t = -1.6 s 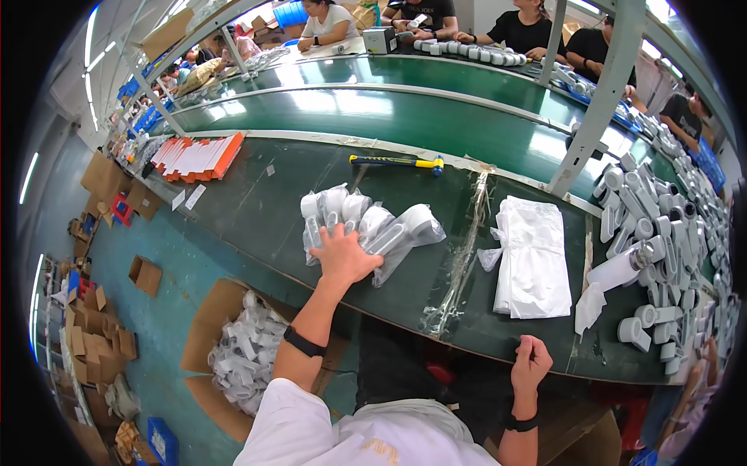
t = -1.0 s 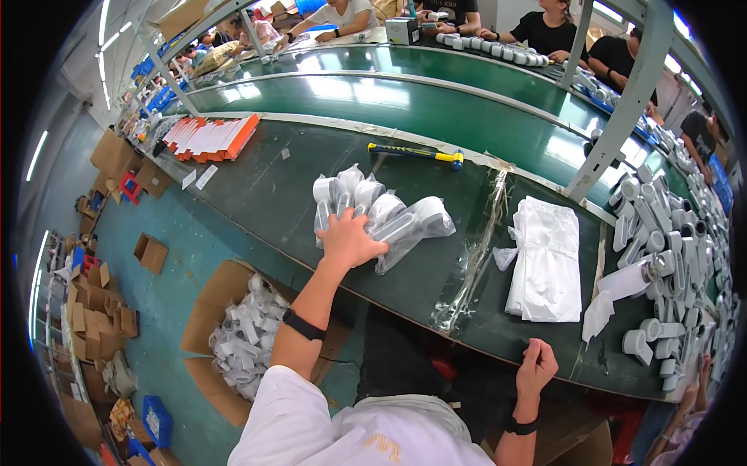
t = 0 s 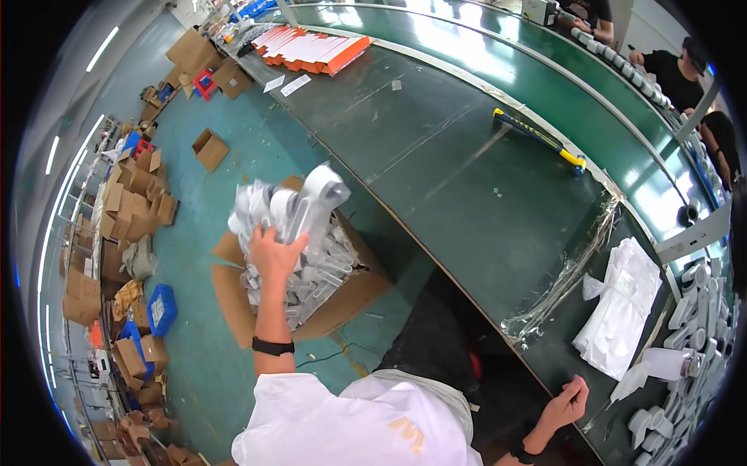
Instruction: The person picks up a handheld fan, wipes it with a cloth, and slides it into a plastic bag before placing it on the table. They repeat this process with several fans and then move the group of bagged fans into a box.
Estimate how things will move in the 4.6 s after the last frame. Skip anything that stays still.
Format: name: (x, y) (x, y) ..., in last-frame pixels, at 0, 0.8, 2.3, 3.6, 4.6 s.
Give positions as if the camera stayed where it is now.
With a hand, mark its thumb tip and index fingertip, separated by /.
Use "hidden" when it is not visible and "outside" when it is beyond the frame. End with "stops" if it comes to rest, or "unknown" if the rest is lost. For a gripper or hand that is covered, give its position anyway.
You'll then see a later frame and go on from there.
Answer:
white handheld fan: (640, 429) (640, 429) (602, 438) (623, 395) (588, 407)
clear plastic bag: hidden hidden (621, 319) (607, 340) (599, 399)
left hand: (306, 240)/(276, 229) (307, 267)/(290, 262) (593, 362)/(596, 350) (609, 357)/(615, 348) (627, 376)/(621, 390)
right hand: (579, 380)/(574, 377) (567, 374)/(561, 378) (592, 433)/(598, 431) (605, 384)/(614, 381) (579, 427)/(611, 395)

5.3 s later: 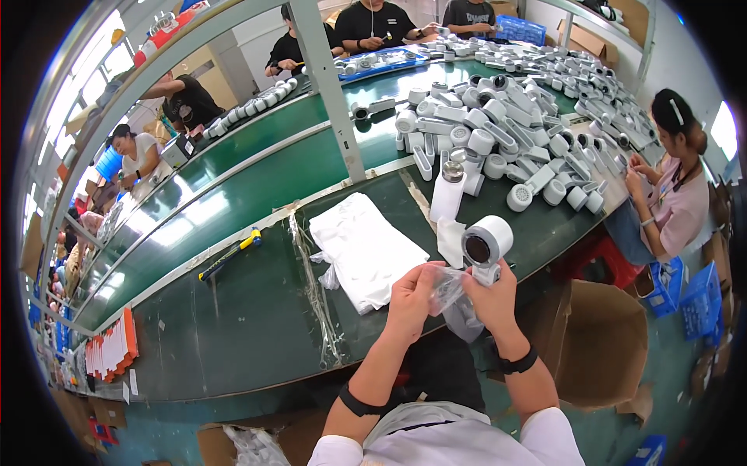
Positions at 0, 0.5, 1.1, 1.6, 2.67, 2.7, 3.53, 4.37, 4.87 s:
white handheld fan: (487, 248) (481, 253) (480, 328) (470, 291) (421, 282) (412, 283) (226, 323) (213, 335) (206, 342)
clear plastic bag: (455, 302) (458, 302) (473, 283) (467, 281) (427, 278) (418, 279) (225, 320) (212, 332) (206, 341)
left hand: (430, 265)/(445, 266) (440, 275)/(441, 271) (454, 266)/(454, 266) (455, 278)/(454, 277) (421, 287)/(433, 279) (414, 288)/(427, 281) (236, 336)/(216, 335) (229, 356)/(216, 358) (238, 339)/(222, 339)
right hand: (460, 278)/(469, 258) (469, 277)/(475, 254) (487, 348)/(492, 294) (473, 314)/(478, 280) (444, 284)/(438, 280) (438, 286)/(435, 280) (390, 294)/(393, 292) (392, 301)/(395, 302) (402, 300)/(405, 303)

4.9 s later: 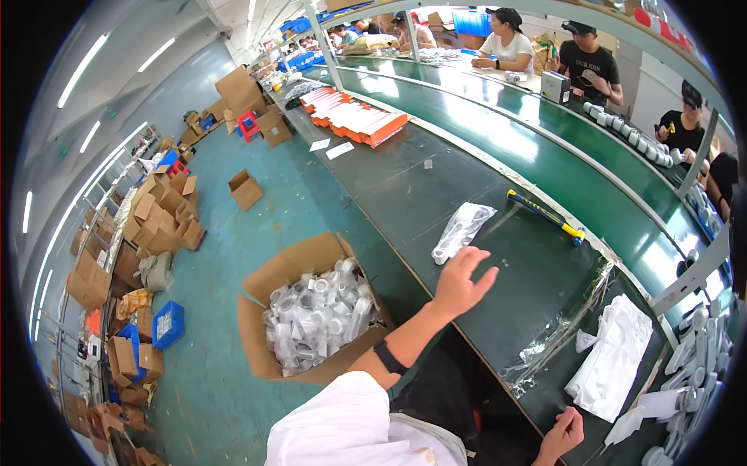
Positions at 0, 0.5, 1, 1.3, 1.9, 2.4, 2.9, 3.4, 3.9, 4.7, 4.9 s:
left hand: (493, 271)/(485, 253) (502, 290)/(499, 282) (491, 282)/(489, 276) (483, 275)/(482, 270) (480, 269)/(477, 265) stops
right hand: (572, 408)/(566, 409) (573, 409)/(568, 407) (560, 406)/(554, 415) (556, 406)/(553, 412) (556, 402)/(552, 409) (555, 402)/(552, 408) (556, 404)/(554, 410) (556, 404)/(553, 408) (606, 437)/(604, 439) unknown

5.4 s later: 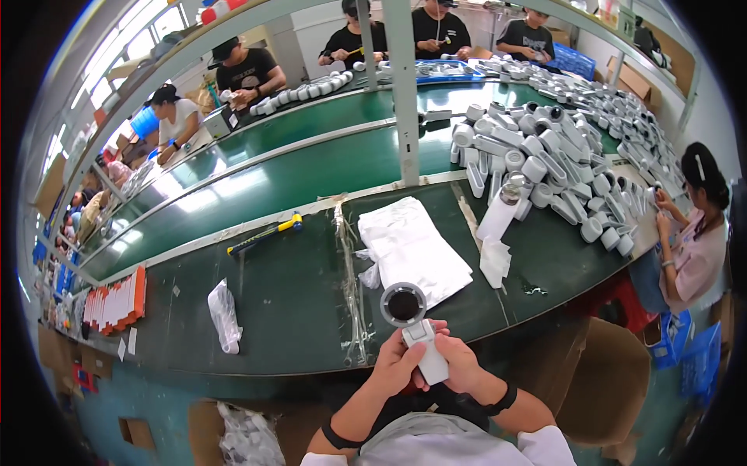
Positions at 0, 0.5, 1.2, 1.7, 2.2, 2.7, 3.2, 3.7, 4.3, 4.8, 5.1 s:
white handheld fan: (412, 325) (392, 315) (403, 310) (416, 312) (416, 313) (422, 316) (416, 315) (420, 317) (419, 314) (426, 319) (410, 317)
white wiping cloth: (495, 261) (494, 257) (410, 351) (444, 311) (418, 322) (426, 317) (425, 325) (432, 315) (427, 316) (449, 313) (439, 318)
left hand: (421, 343)/(430, 321) (380, 321)/(407, 320) (381, 320)/(405, 312) (417, 338)/(401, 311) (422, 342)/(404, 311) (430, 345)/(412, 313) (418, 343)/(401, 311) (421, 346)/(406, 315) (421, 347)/(406, 318) (427, 348)/(413, 318) (408, 345)/(389, 317)
right hand: (439, 334)/(412, 354) (500, 260)/(506, 253) (430, 349)/(418, 345) (458, 318)/(454, 309) (437, 323)/(429, 320) (440, 319)/(443, 314) (435, 325)/(440, 323) (445, 315)/(446, 306) (439, 312)/(444, 307) (461, 309)/(470, 298) (452, 320)/(459, 317)

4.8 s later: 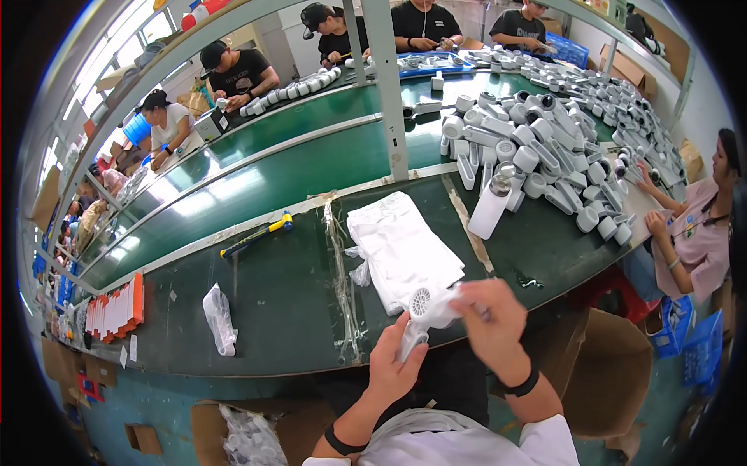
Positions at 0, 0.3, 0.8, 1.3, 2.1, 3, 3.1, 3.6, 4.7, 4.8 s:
white handheld fan: (419, 316) (402, 314) (296, 312) (308, 312) (322, 310) (332, 324) (334, 325) (335, 325) (334, 322) (329, 322)
white wiping cloth: (444, 309) (434, 314) (501, 259) (520, 210) (477, 109) outside outside outside hidden hidden
white bottle with metal top: (489, 210) (489, 210) (489, 210) (489, 210) (508, 68) outside outside outside hidden hidden
left hand: (423, 344)/(408, 314) (404, 341)/(385, 313) (304, 329)/(291, 309) (316, 331)/(305, 310) (330, 333)/(315, 311) (345, 341)/(319, 328) (347, 342)/(321, 329) (346, 343)/(322, 329) (341, 341)/(319, 327) (340, 341)/(317, 326)
right hand: (456, 304)/(464, 293) (447, 316)/(454, 312) (517, 239)/(533, 211) (518, 220)/(533, 203) (486, 95)/(512, 71) outside outside outside outside (274, 75)/(276, 40)

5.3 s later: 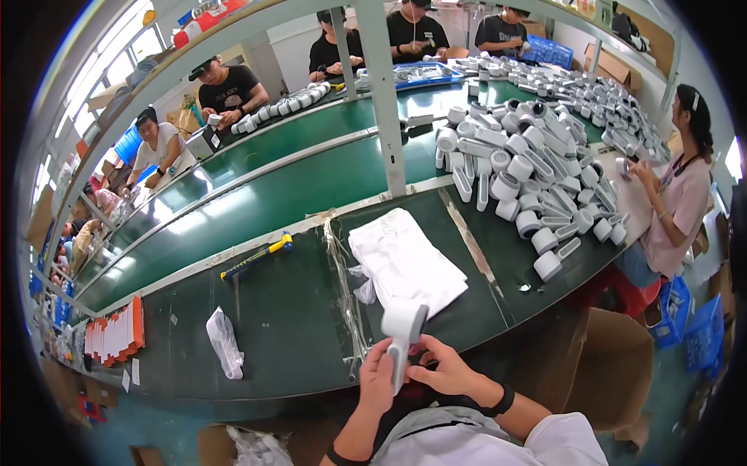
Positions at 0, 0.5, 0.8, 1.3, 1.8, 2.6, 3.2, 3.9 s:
white handheld fan: (400, 334) (500, 306) (493, 301) (480, 289) (467, 262) (473, 273) (474, 278) (481, 318)
clear plastic bag: hidden (413, 264) (410, 266) (411, 267) (417, 277) (422, 276) (417, 280) (433, 286)
left hand: (387, 352)/(393, 338) (432, 317)/(433, 303) (426, 304)/(419, 301) (420, 288)/(418, 285) (410, 287)/(416, 284) (396, 277)/(401, 275) (397, 273)/(401, 269) (416, 268)/(424, 276)
right hand: (408, 372)/(408, 338) (488, 337)/(479, 312) (477, 322)/(475, 314) (451, 313)/(457, 304) (447, 286)/(453, 276) (450, 290)/(457, 276) (450, 293)/(456, 283) (480, 347)/(477, 299)

